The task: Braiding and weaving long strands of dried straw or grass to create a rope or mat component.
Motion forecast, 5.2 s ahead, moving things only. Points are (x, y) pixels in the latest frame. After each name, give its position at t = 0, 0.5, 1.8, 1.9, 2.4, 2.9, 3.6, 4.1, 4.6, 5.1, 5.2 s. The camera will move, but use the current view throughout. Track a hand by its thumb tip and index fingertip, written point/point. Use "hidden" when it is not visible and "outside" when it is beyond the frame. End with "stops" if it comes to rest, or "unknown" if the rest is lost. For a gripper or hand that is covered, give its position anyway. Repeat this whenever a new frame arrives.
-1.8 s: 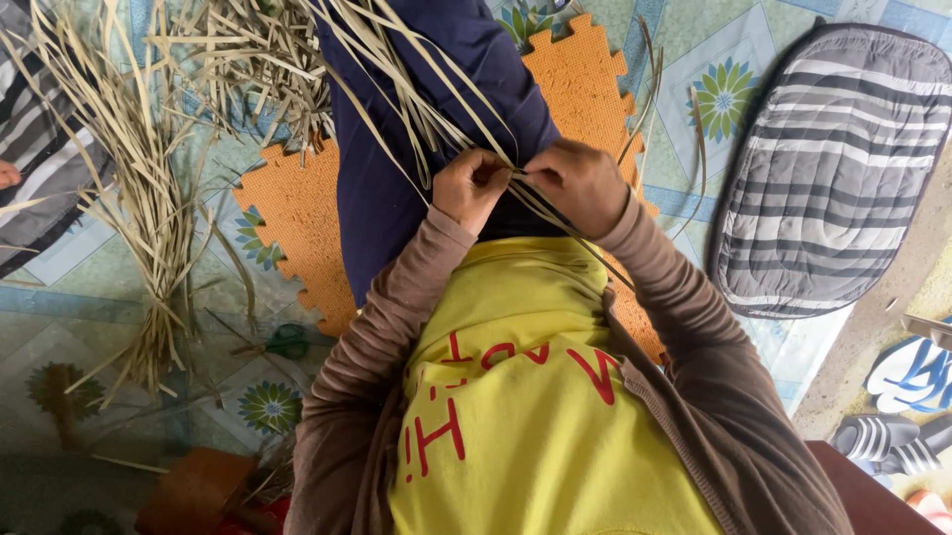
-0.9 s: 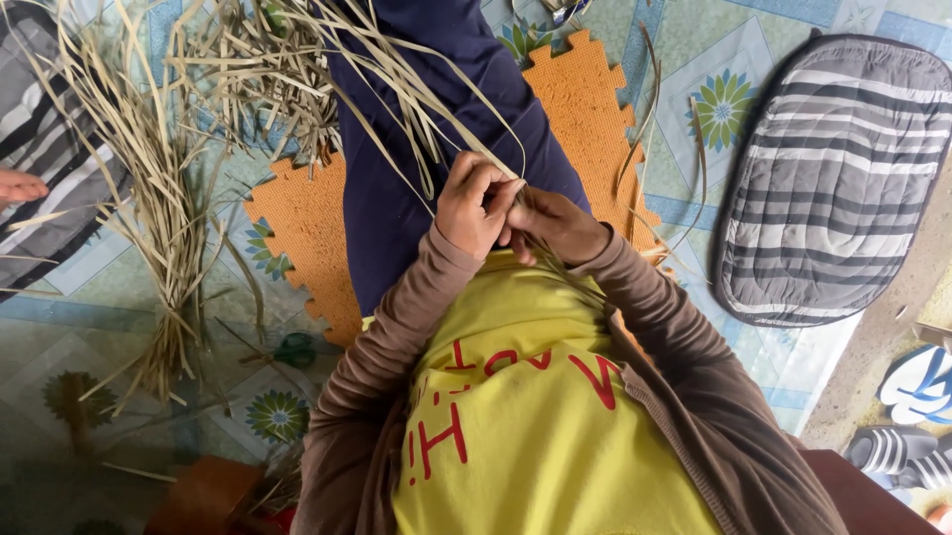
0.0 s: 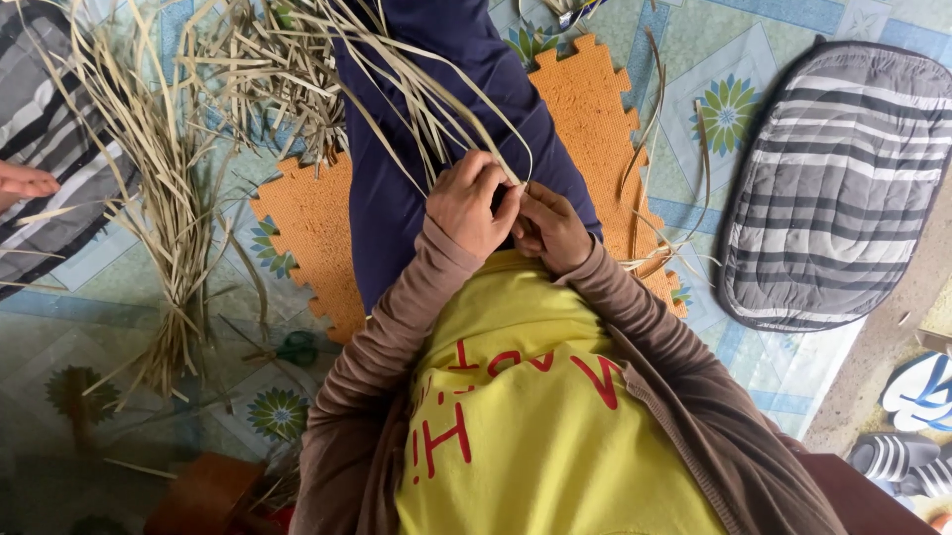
left hand: (522, 179)/(506, 186) (485, 166)/(482, 198) (517, 185)/(518, 177) (504, 161)/(510, 163) (453, 69)/(444, 34) (515, 184)/(507, 177) (507, 180)/(508, 178) (515, 179)/(512, 176) (514, 183)/(523, 176) (506, 181)/(507, 178) (501, 181)/(500, 174)
right hand: (520, 191)/(511, 200) (522, 189)/(506, 199) (517, 197)/(507, 220) (516, 204)/(505, 222) (516, 205)/(502, 206) (516, 195)/(510, 201) (522, 197)/(510, 199) (521, 200)/(508, 205) (519, 199)/(507, 210) (529, 191)/(517, 199) (526, 193)/(516, 198)

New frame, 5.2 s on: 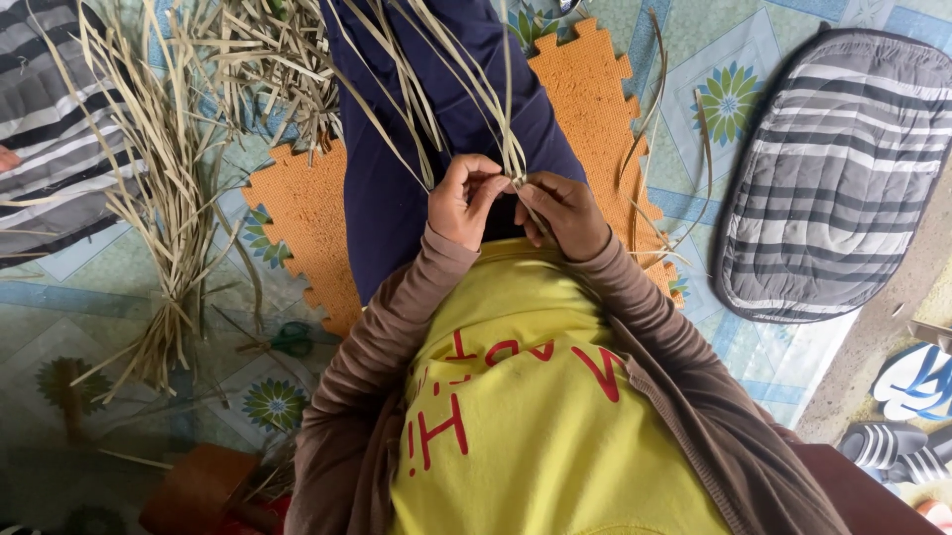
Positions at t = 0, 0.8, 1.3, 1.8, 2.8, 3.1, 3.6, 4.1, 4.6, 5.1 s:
left hand: (503, 176)/(501, 169) (503, 142)/(521, 141) (538, 181)/(538, 169) (522, 183)/(531, 169) (526, 180)/(510, 174) (527, 185)/(508, 176) (522, 182)/(509, 175) (502, 169)/(505, 163) (471, 106)/(493, 88) (481, 81)/(500, 58)
right hand: (528, 188)/(517, 193) (520, 190)/(511, 203) (528, 183)/(521, 202) (532, 182)/(511, 200) (522, 192)/(512, 204) (521, 196)/(511, 208) (516, 199)/(511, 212) (515, 200)/(508, 199) (507, 214)/(516, 209) (518, 198)/(509, 206)

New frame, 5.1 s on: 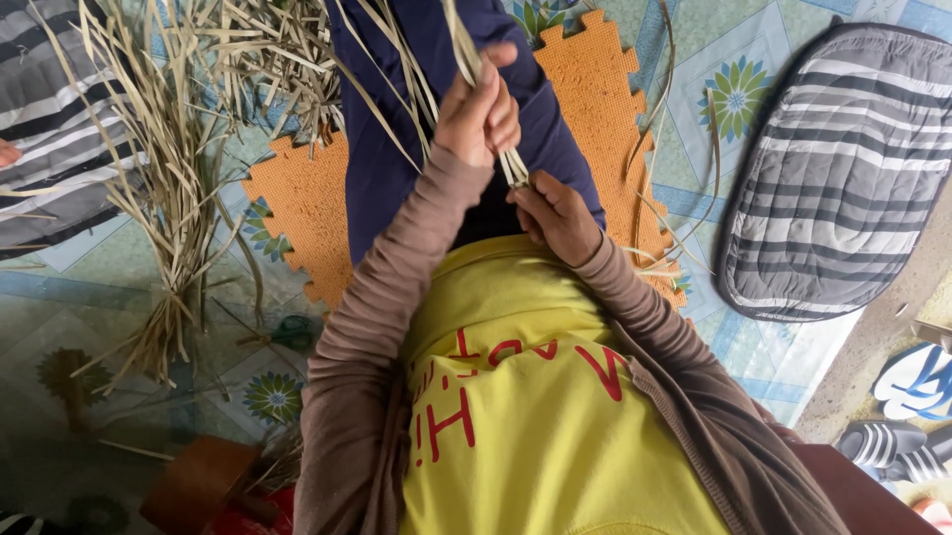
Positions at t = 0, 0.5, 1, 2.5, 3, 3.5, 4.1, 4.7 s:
bundle of dried straw strands: (515, 172) (521, 151) (489, 164) (484, 163) (477, 147) (500, 157) (478, 193) (541, 150)
left hand: (484, 72)/(504, 48) (517, 162)/(496, 164) (400, 48)/(427, 20) (348, 67)/(375, 128) (205, 65)/(248, 100) (259, 96)/(286, 118) (345, 131)/(382, 168) (315, 132)/(340, 149)
right hand: (521, 193)/(512, 201) (522, 167)/(519, 183) (518, 199)/(530, 197) (489, 191)/(529, 169) (561, 168)/(594, 157) (706, 159)/(720, 187) (499, 167)/(495, 163) (682, 97)/(697, 91)

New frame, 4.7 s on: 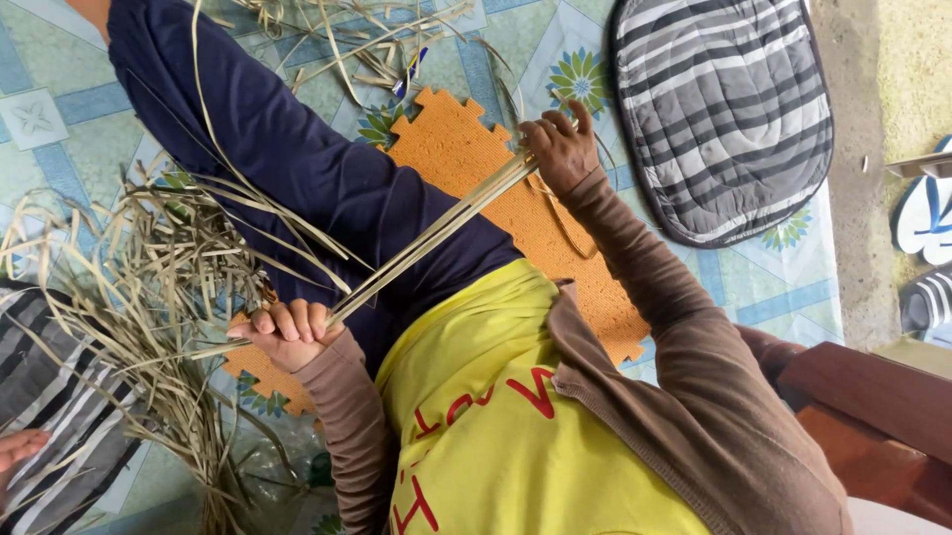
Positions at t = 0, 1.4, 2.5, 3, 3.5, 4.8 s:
bundle of dried straw strands: (424, 242) (406, 285) (391, 323) (324, 337) (395, 226) (417, 255)
left hand: (247, 335)/(269, 337) (271, 337)/(301, 338) (295, 322)/(334, 323) (106, 419)/(106, 387) unknown
right hand: (514, 135)/(519, 125) (414, 247)/(387, 267) (486, 248)/(485, 211) (446, 308)/(448, 301) (435, 270)/(446, 270) (430, 252)/(426, 243)

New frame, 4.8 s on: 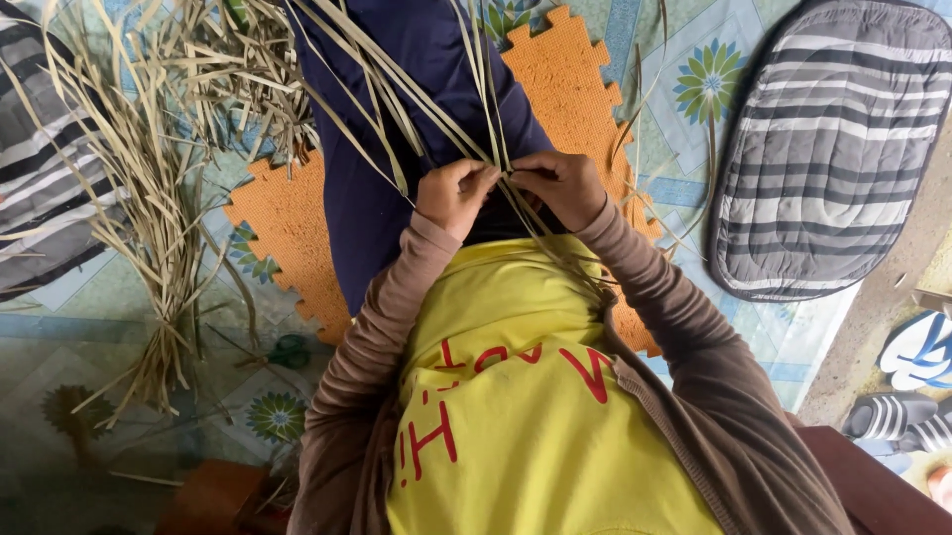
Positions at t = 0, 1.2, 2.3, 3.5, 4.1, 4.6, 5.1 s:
bundle of dried straw strands: (501, 174) (478, 166) (482, 165) (475, 163) (462, 165) (467, 177) (452, 183)
left hand: (498, 172)/(491, 173) outside (485, 170)/(478, 168) (478, 179)/(471, 175) (459, 171)/(450, 169) (454, 181)/(446, 178) (392, 188)/(388, 189)
right hand: (516, 178)/(516, 166) (498, 185)/(490, 193) (498, 187)/(491, 188) (405, 110)/(426, 97) (429, 90)/(418, 65) (489, 210)/(484, 196) (482, 194)/(473, 186)

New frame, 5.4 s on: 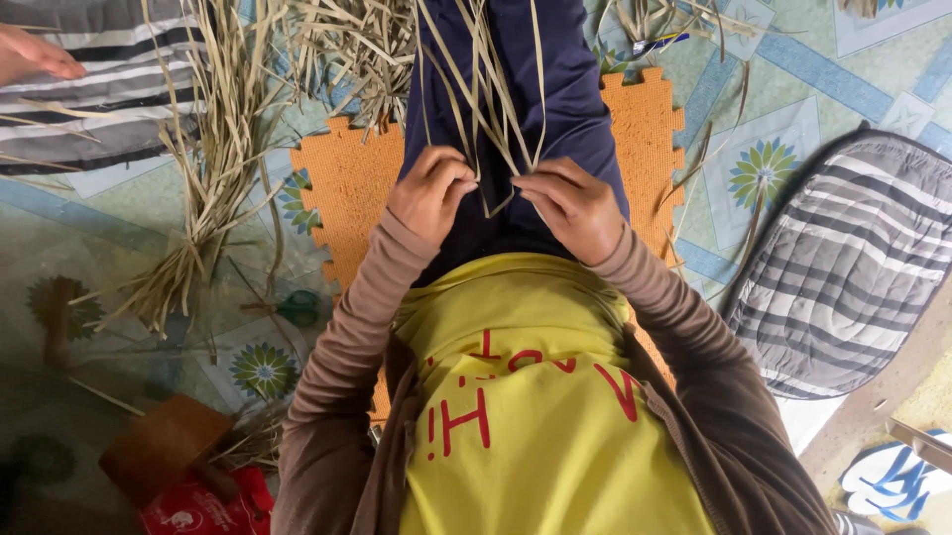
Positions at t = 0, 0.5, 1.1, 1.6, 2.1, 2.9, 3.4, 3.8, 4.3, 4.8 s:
bundle of dried straw strands: (525, 172) (548, 171) (548, 171) (548, 171) (548, 171) (548, 171) (548, 171) (548, 171) (548, 171) (526, 178)
single dried straw strand: (428, 140) (503, 174) (591, 170) (568, 187) (593, 180) (565, 196) (439, 169) (404, 186) (487, 182) (430, 205)
left hand: (475, 178)/(467, 179) (448, 185)/(462, 190) (540, 196)/(536, 198) (529, 213)/(528, 219) (477, 242)/(469, 247) (548, 186)/(557, 191) (261, 160)/(280, 164) (167, 210)/(178, 212) (451, 177)/(449, 159) (520, 183)/(516, 177)
right hand: (523, 186)/(513, 178) (567, 148)/(564, 147) (657, 144)/(650, 144) (617, 153)/(612, 160) (783, 95)/(764, 101) (576, 202)/(577, 212) (585, 187)/(592, 186) (574, 167)/(582, 171) (543, 162)/(555, 163) (537, 171)/(548, 172)

